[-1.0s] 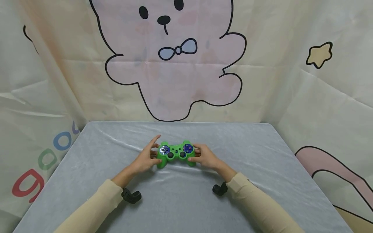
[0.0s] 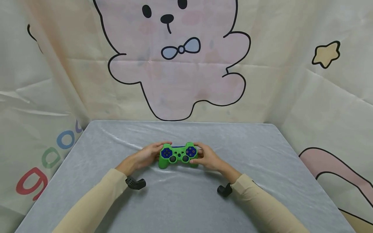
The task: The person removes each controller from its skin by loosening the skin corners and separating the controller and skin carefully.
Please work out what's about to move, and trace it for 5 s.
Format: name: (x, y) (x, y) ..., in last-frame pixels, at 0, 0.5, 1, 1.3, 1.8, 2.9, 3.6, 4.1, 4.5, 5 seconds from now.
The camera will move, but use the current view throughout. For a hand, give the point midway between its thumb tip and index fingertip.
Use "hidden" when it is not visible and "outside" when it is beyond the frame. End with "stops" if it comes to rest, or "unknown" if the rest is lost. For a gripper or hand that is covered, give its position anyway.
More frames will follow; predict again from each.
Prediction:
left hand: (170, 145) (172, 147) (171, 153) (172, 153) (171, 150) (170, 152) (170, 150) (167, 154) (163, 154) (163, 148)
right hand: (192, 153) (191, 158) (191, 159) (192, 159) (192, 160) (192, 163) (192, 162) (192, 159) stops

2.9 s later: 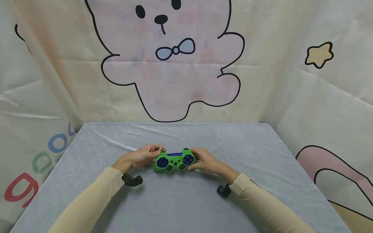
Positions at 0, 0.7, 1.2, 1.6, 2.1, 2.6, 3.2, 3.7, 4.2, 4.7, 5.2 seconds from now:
left hand: (165, 154) (165, 151) (162, 155) (158, 156) (158, 150) (159, 152) (158, 153) (162, 153) (161, 153) (163, 155) (163, 155)
right hand: (188, 165) (187, 163) (187, 161) (187, 160) (188, 159) (188, 160) (188, 160) (188, 161) (188, 159) (188, 152) (187, 155)

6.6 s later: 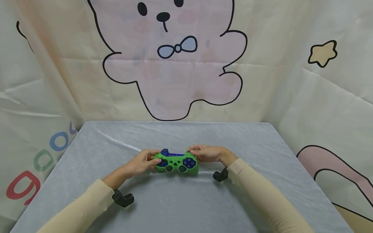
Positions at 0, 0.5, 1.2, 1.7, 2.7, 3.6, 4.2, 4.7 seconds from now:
blue game controller: (176, 161) (176, 160) (176, 158) (176, 158) (175, 154) (175, 153) (174, 152) (177, 150)
green silicone controller skin: (176, 163) (176, 164) (176, 161) (176, 161) (175, 157) (175, 155) (174, 154) (177, 152)

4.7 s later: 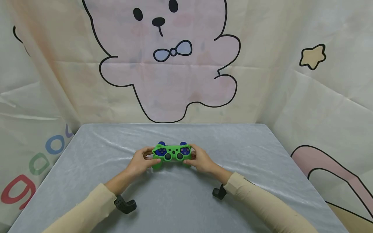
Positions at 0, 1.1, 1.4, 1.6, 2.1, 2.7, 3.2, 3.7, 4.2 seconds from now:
left hand: (160, 155) (158, 154) (158, 154) (159, 155) (160, 155) (163, 153) (162, 155) (163, 158) (169, 161)

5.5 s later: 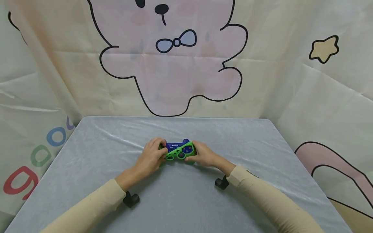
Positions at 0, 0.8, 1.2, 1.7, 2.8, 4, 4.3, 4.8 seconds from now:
left hand: (167, 158) (162, 149) (160, 154) (160, 154) (168, 155) (167, 158) (167, 156) (165, 152)

